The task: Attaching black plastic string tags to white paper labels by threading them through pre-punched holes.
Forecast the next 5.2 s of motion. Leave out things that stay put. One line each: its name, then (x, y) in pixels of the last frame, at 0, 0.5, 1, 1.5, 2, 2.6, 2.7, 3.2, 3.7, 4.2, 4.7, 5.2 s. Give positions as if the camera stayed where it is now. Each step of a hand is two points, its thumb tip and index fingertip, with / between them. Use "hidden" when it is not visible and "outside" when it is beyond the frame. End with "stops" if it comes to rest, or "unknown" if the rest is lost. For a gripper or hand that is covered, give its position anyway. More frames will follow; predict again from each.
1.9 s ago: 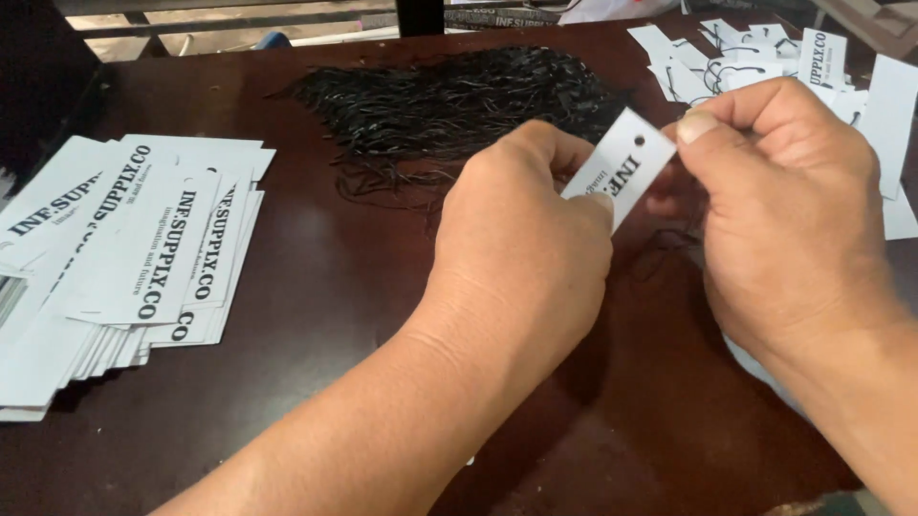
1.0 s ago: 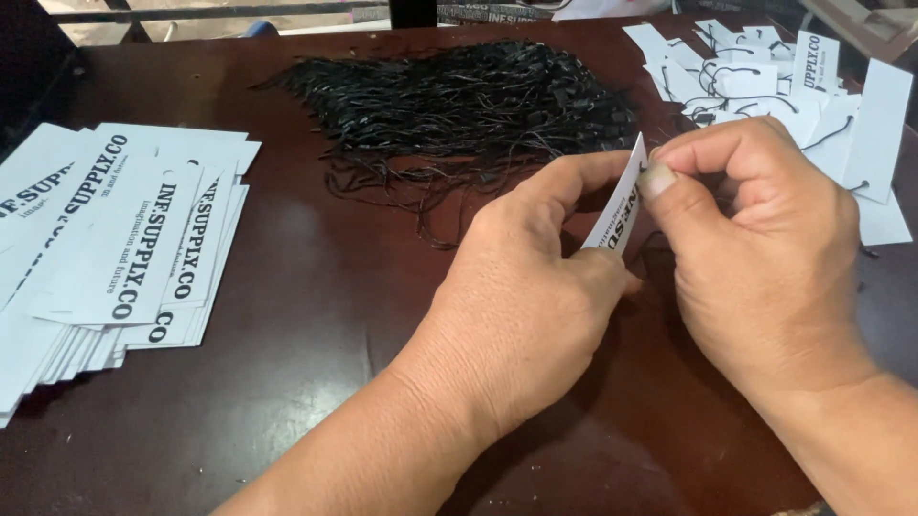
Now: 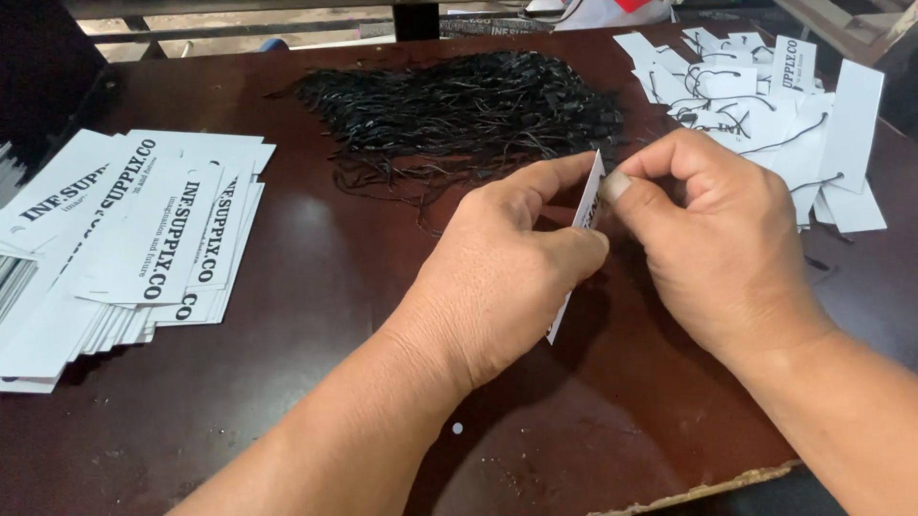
white INF.SUPPLY.CO paper label: (579, 236) (600, 269) (657, 237) (625, 260) (607, 249) (685, 206) (711, 201) (811, 120) (835, 147) (818, 151) stops
black plastic string tag: hidden hidden hidden hidden (565, 188) (658, 138) (694, 133) (804, 66) (795, 103) (809, 131) stops
left hand: (586, 246)/(631, 193) (581, 197)/(589, 204) (572, 202)/(574, 227) (549, 207)/(549, 231) (536, 199)/(542, 225) (535, 190)/(542, 219) (537, 195)/(545, 224) (592, 235)/(578, 256) (596, 247)/(578, 266) (392, 196)/(392, 216) (392, 201)/(389, 221) (398, 202)/(398, 222)
right hand: (624, 186)/(620, 199) (605, 192)/(607, 207) (642, 186)/(596, 228) (700, 187)/(557, 230) (624, 213)/(594, 201) (719, 177)/(717, 182) (746, 171)/(748, 151) (831, 142)/(819, 108) (862, 168)/(839, 141) (696, 151)/(670, 126) (678, 182)/(650, 158) (584, 225)/(583, 166)

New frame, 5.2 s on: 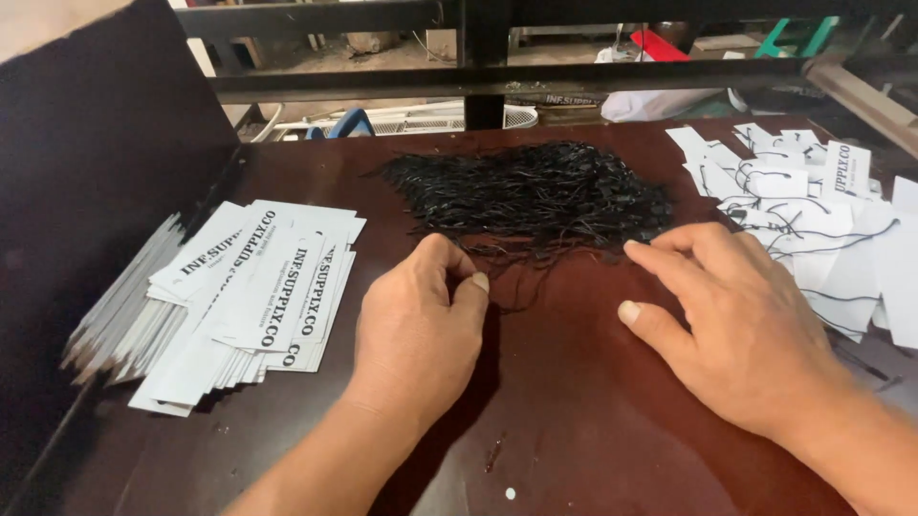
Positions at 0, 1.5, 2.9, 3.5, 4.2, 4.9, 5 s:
right hand: (634, 308)/(634, 253) (693, 262)/(682, 257) (651, 287)/(628, 261) (651, 261)/(650, 271) (691, 284)/(681, 283) (671, 336)/(662, 340) (705, 311)/(705, 337)

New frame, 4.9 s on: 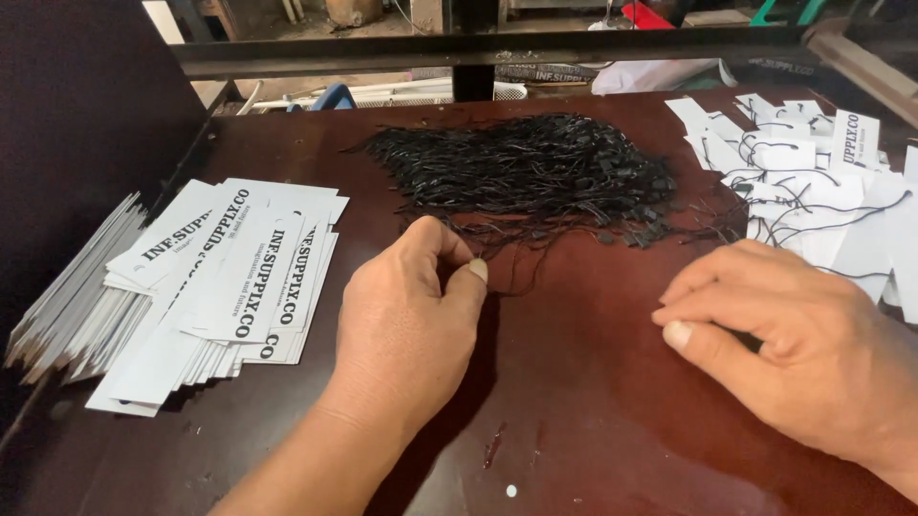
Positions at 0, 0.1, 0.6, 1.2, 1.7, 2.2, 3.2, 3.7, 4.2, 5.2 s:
black plastic string tag: hidden hidden hidden hidden hidden (641, 242) (640, 231) (681, 211) (538, 260) (579, 279)
left hand: (469, 267)/(464, 288) (469, 268)/(464, 289) (470, 269)/(463, 291) (472, 268)/(465, 289) (474, 269)/(467, 289) (475, 270)/(468, 289) (600, 264)/(612, 242) (619, 214)/(611, 229) (510, 196)/(518, 210) (574, 270)/(572, 269)
right hand: (676, 319)/(666, 323) (709, 292)/(709, 319) (710, 260)/(696, 227) (712, 230)/(694, 202) (657, 262)/(632, 249) (668, 256)/(667, 268) (678, 235)/(682, 235) (734, 223)/(725, 213) (791, 226)/(771, 202) (589, 281)/(576, 261)

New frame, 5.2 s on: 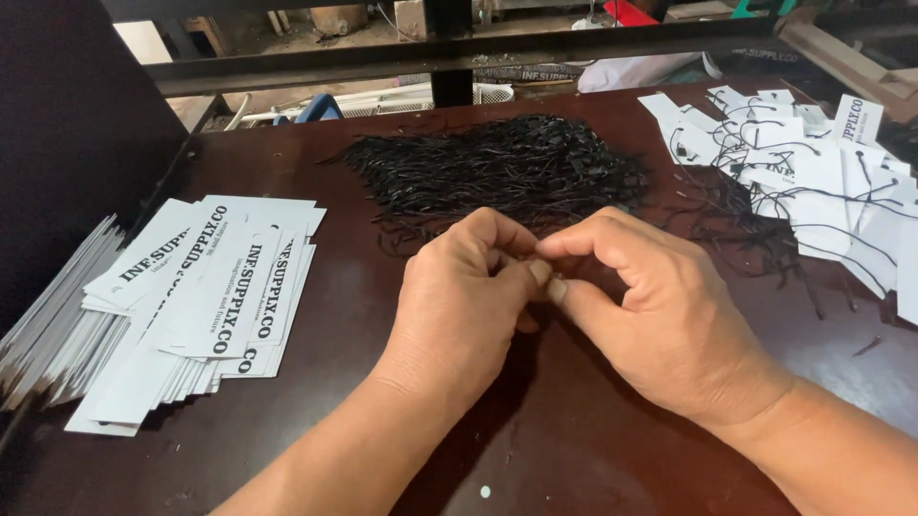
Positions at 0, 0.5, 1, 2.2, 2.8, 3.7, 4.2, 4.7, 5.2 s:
white INF.SUPPLY.CO paper label: (218, 292) (218, 292) (225, 300) (506, 315) (573, 333) (648, 326) (630, 328) (646, 257) (705, 194)
black plastic string tag: (545, 280) (545, 283) hidden hidden hidden hidden hidden (622, 199) (706, 172)
left hand: (540, 271)/(538, 270) (534, 258)/(527, 232) (266, 259)/(212, 271) (489, 279)/(522, 261) (568, 262)/(587, 276) (564, 251)/(557, 276) (544, 255)/(542, 280) (506, 236)/(511, 259) (519, 250)/(521, 279)
right hand: (555, 282)/(541, 262) (547, 291)/(552, 302) (558, 287)/(567, 300) (566, 272)/(569, 285) (587, 263)/(581, 273) (589, 265)/(570, 282) (613, 246)/(553, 289) (654, 220)/(660, 187) (712, 226)/(726, 163)

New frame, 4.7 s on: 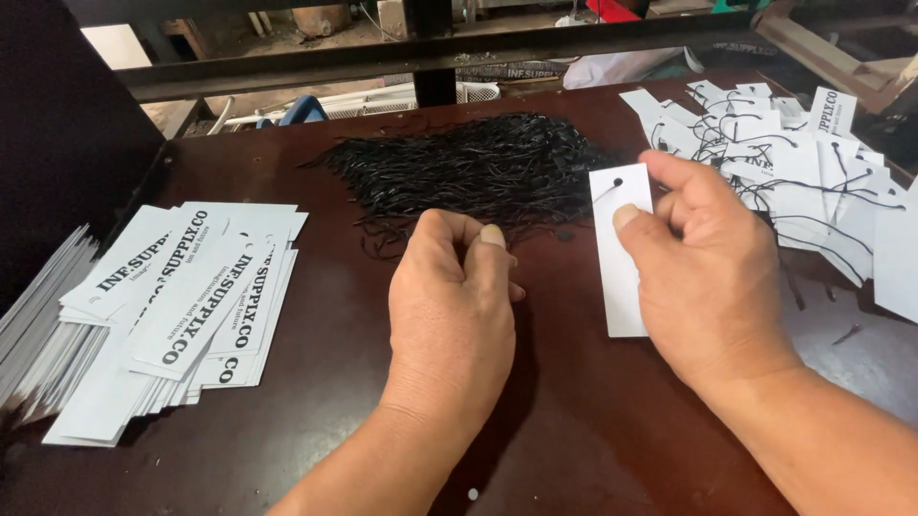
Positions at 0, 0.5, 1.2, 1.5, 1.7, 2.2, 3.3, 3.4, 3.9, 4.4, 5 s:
white INF.SUPPLY.CO paper label: (625, 252) (682, 189) (777, 166) (791, 188) (784, 187) hidden (768, 184) stops
black plastic string tag: (600, 195) (682, 165) (763, 133) (767, 166) (757, 166) hidden (757, 162) stops
black plastic string tag: hidden hidden hidden hidden hidden (521, 237) (512, 237) (515, 239) (535, 268) (548, 230) (596, 229)
left hand: (486, 235)/(492, 258) (499, 250)/(502, 279) (551, 286)/(540, 305) (539, 277)/(533, 300) (512, 255)/(516, 276) (442, 246)/(451, 262) (458, 255)/(463, 270) (459, 254)/(463, 269) (465, 258)/(467, 276) (467, 260)/(473, 274) (577, 249)/(586, 214)
right hand: (633, 215)/(639, 181) (691, 219)/(704, 156) (786, 167)/(797, 123) (826, 181)/(807, 150) (813, 177)/(792, 149) (710, 195)/(682, 174) (580, 276)/(551, 227) (580, 275)/(555, 229) (595, 262)/(597, 266) (614, 229)/(605, 223) (607, 249)/(601, 231)

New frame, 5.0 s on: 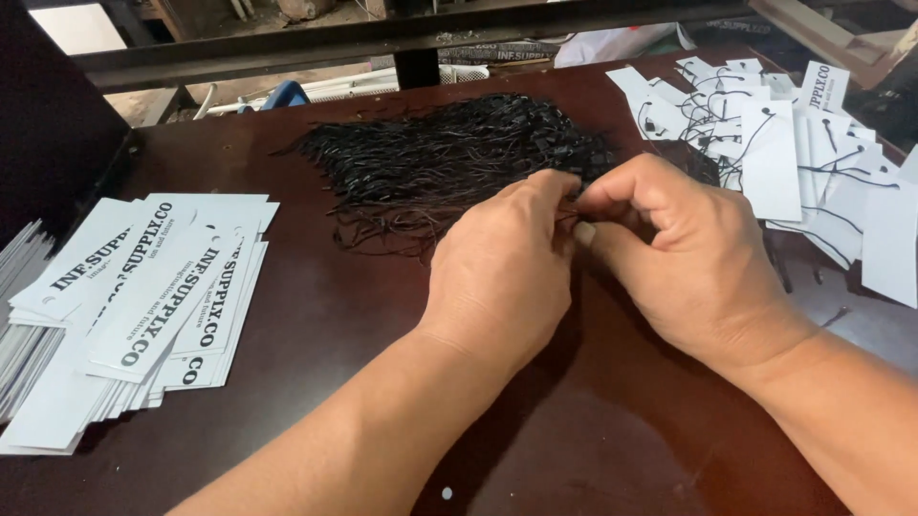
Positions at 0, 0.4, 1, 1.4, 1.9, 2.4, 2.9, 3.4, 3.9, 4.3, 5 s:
white INF.SUPPLY.CO paper label: (151, 302) (151, 302) (151, 302) (151, 302) (151, 302) (151, 302) (151, 302) (169, 297) (154, 286) (227, 277) (497, 315)
black plastic string tag: (574, 212) (557, 192) (515, 220) (506, 252) (490, 261) (449, 288) hidden hidden hidden hidden hidden
left hand: (559, 234)/(569, 198) (473, 203)/(482, 213) (385, 241)/(403, 241) (400, 245)/(387, 275) (438, 270)/(458, 247) (450, 274)/(462, 237) (363, 256)/(361, 247) (185, 250)/(150, 247) (158, 217)/(144, 247) (237, 225)/(258, 240) (498, 247)/(518, 253)
right hand: (589, 234)/(583, 215) (657, 202)/(635, 195) (661, 201)/(641, 194) (663, 210)/(633, 207) (562, 227)/(536, 217) (474, 283)/(458, 282) (475, 280)/(484, 294) (478, 280)/(487, 296) (479, 280)/(487, 295) (482, 272)/(489, 290) (522, 235)/(518, 249)

